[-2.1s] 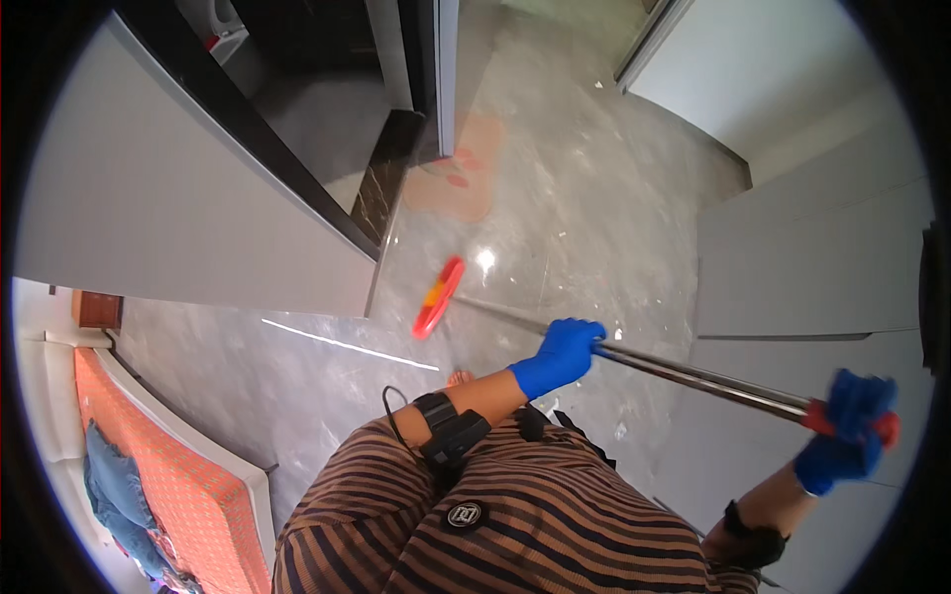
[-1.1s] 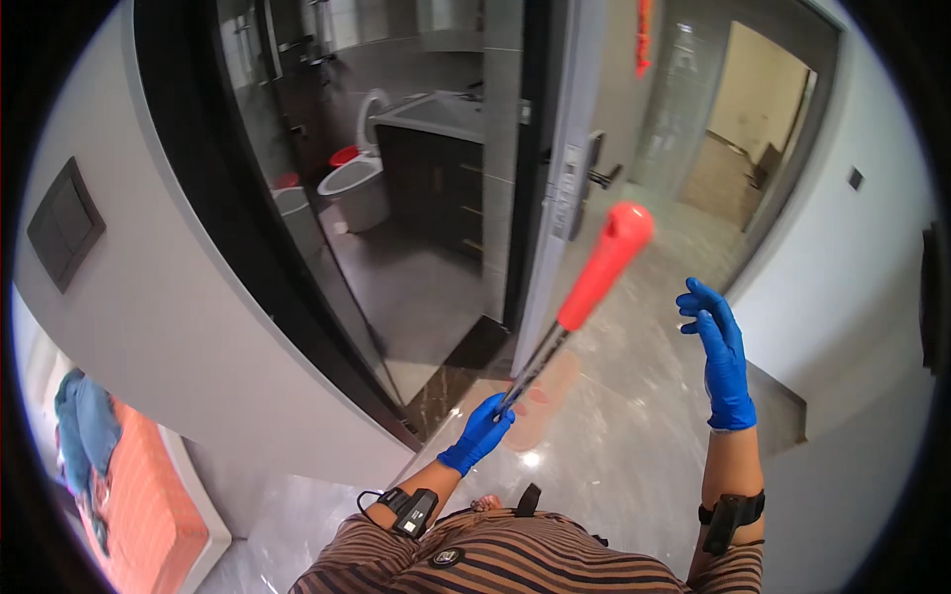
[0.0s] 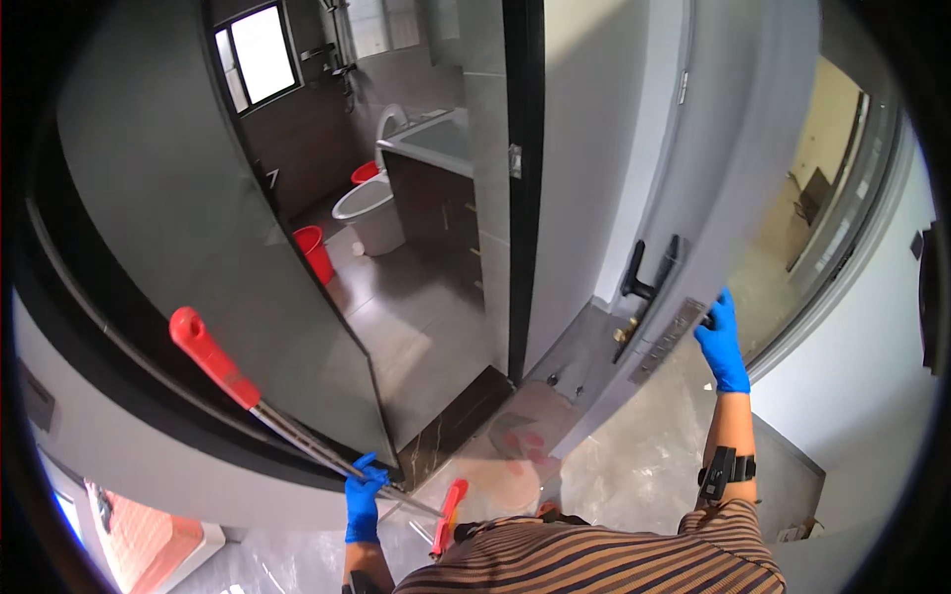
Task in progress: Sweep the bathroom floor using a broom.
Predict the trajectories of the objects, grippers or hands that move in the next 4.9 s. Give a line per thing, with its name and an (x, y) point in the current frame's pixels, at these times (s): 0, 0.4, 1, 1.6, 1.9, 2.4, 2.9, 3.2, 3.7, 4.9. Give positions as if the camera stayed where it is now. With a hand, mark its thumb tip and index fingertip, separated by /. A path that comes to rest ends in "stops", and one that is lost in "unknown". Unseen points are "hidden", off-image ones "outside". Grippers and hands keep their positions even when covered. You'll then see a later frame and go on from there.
red broom with metal handle: (324, 453) (336, 427) (314, 473) (331, 555) (316, 555) (477, 434) (583, 388) (604, 378) (642, 368) (570, 322)
grey door with black handle: (698, 252) (706, 252) (685, 288) stops
black-framed frosted glass door: (215, 252) (215, 252) (215, 252) (215, 252) (215, 252) (215, 252) (253, 322) (214, 326) (245, 334) (183, 329)
left hand: (382, 481)/(371, 456) (384, 461)/(377, 441) (359, 481)/(340, 463) (356, 547)/(343, 533) (353, 543)/(341, 529) (447, 465)/(439, 443) (266, 342)/(266, 344) (230, 354)/(230, 353) (245, 352)/(249, 359) (245, 383)/(238, 388)
right hand: (698, 320)/(700, 306) (773, 348)/(775, 341) (557, 380)/(553, 367) (96, 435)/(63, 417) (141, 506)/(118, 486) (491, 384)/(484, 390) (714, 315)/(684, 327) (751, 311)/(719, 318) (744, 316)/(725, 326) (685, 243)/(667, 259)

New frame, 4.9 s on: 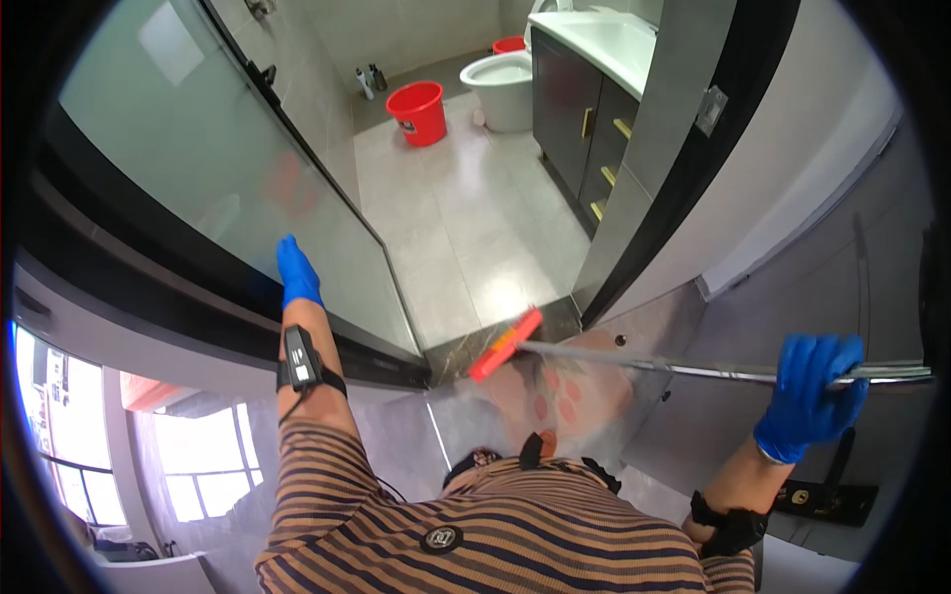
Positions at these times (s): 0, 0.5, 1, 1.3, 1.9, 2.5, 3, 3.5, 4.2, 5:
red broom with metal handle: (684, 367) (582, 178) (476, 35) (458, 8) outside outside (421, 9) (435, 5) (414, 1) outside
black-framed frosted glass door: (223, 178) (236, 193) (218, 136) (219, 129) (279, 56) (298, 16) stops
left hand: (291, 237)/(285, 239) (296, 246)/(289, 245) (325, 275)/(311, 273) (328, 277)/(319, 281) (362, 147)/(359, 157) (378, 78)/(375, 85) (419, 45)/(418, 43) (429, 40)/(431, 37) (413, 38)/(415, 37) (424, 20)/(428, 18)
right hand: (863, 381)/(833, 378) (712, 134)/(682, 139) outside outside outside outside outside outside outside outside

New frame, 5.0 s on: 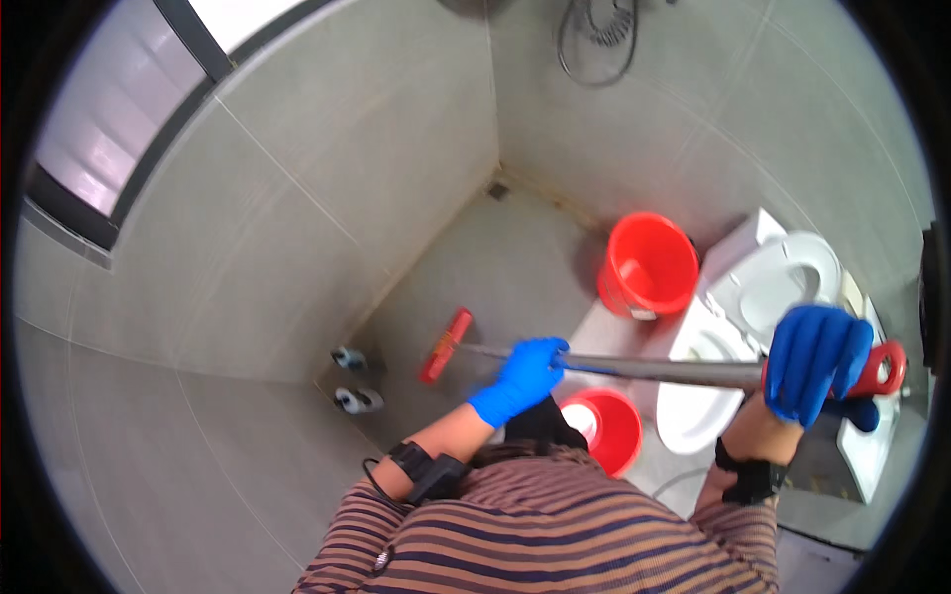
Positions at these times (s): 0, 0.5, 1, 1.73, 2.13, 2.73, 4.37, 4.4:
red broom with metal handle: (609, 365) (615, 217) (555, 146) (560, 158) (609, 195) (600, 298) (770, 367) (766, 391)
left hand: (562, 367)/(565, 348) (580, 250)/(588, 238) (547, 183)/(552, 178) (561, 207)/(563, 202) (611, 250)/(618, 246) (593, 343)/(594, 345) (667, 483)/(687, 477) (664, 479)/(687, 472)
right hand: (868, 433)/(841, 393) (818, 221)/(794, 192) (606, 99)/(620, 109) (692, 62)/(714, 83) (817, 66)/(785, 48) (765, 391)/(787, 371) (756, 388)/(752, 407) (758, 437)/(759, 449)

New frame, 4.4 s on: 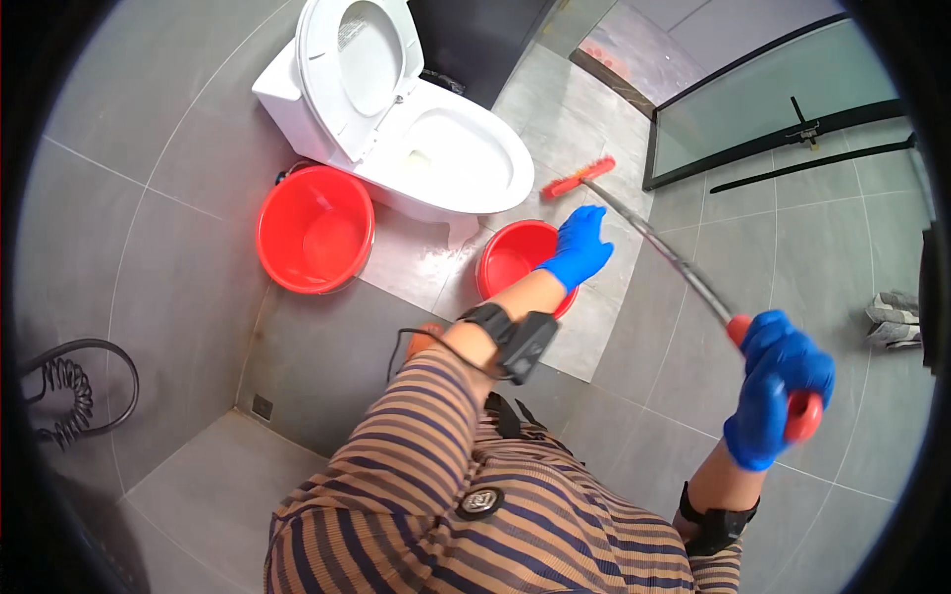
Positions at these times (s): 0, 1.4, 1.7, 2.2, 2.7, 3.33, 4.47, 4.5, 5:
red broom with metal handle: (661, 248) (696, 215) (700, 219) (707, 222) (716, 223) (720, 228) (766, 274) (765, 276) (704, 305)
left hand: (605, 240)/(599, 212) (301, 315)/(299, 314) (312, 273)/(317, 276) (315, 273)/(315, 274) (315, 271)/(318, 273) (313, 283)/(318, 284) (551, 256)/(559, 231) (573, 266)/(584, 235) (617, 284)/(631, 277)
right hand: (758, 363)/(772, 379) (805, 250)/(808, 251) (806, 251)/(809, 252) (802, 261)/(805, 261) (802, 261)/(805, 258) (805, 261)/(807, 256) (868, 400)/(856, 395) (877, 411)/(864, 403) (847, 387)/(836, 386)

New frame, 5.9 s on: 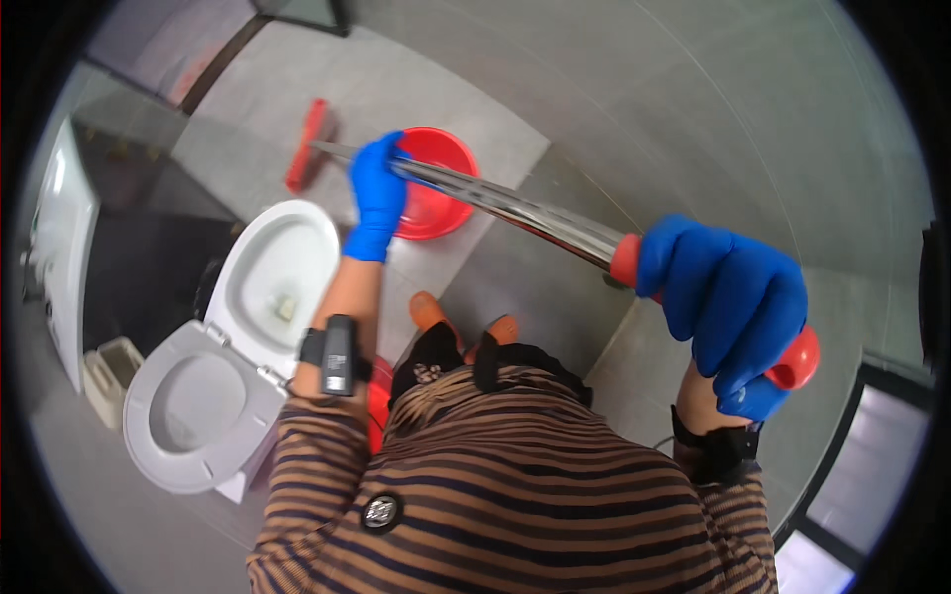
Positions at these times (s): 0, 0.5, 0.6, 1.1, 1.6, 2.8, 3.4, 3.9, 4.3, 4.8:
red broom with metal handle: (475, 192) (744, 367) (728, 414) (731, 471) (714, 469) (753, 282) (740, 255) (722, 268) (736, 275) (734, 276)
left hand: (405, 157)/(410, 137) (695, 323)/(726, 315) (698, 387)/(724, 385) (693, 447)/(700, 447) (675, 459)/(679, 458) (696, 263)/(704, 260) (695, 246)/(697, 241) (682, 261)/(683, 259) (695, 264)/(697, 264) (693, 270)/(693, 269)
right hand: (753, 430)/(757, 386) (812, 552)/(820, 547) outside/(782, 590) (788, 573)/(791, 565) outside/(803, 574) (836, 394)/(829, 397) (834, 366)/(826, 367) (820, 379)/(813, 382) (826, 385)/(822, 387) (829, 382)/(825, 384)

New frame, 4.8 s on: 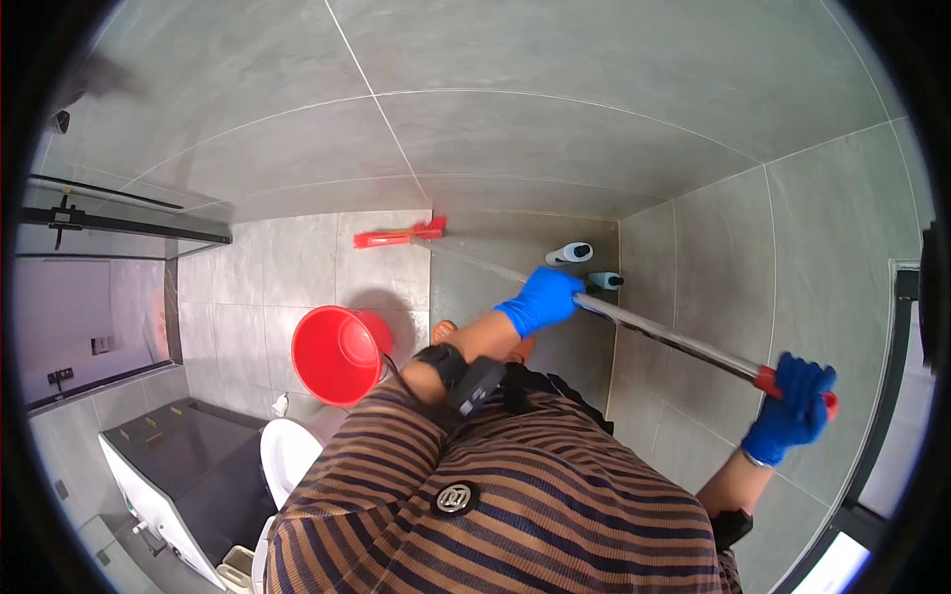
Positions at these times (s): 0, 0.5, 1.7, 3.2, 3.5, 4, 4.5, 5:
red broom with metal handle: (602, 307) (605, 300) (482, 255) (486, 246) (411, 284) (436, 307) (354, 294) (409, 342)
red plastic bucket: (340, 353) (340, 353) (340, 353) (377, 380) (428, 429) (469, 461) (452, 463) (452, 463)
red bucket with wire handle: hidden hidden (384, 513) (384, 513) (384, 513) (384, 513) (384, 513) (397, 535)
left hand: (574, 301)/(578, 295) (581, 295)/(593, 281) (488, 259)/(493, 246) (422, 412)/(421, 410) (488, 442)/(487, 440) (520, 438)/(518, 429) (502, 484)/(505, 478) (452, 505)/(451, 497)
right hand: (818, 398)/(814, 396) (867, 362)/(859, 380) (737, 255)/(746, 268) (605, 228)/(590, 216) (474, 258)/(461, 250) (491, 264)/(482, 256) (404, 264)/(394, 256) (449, 299)/(436, 286)

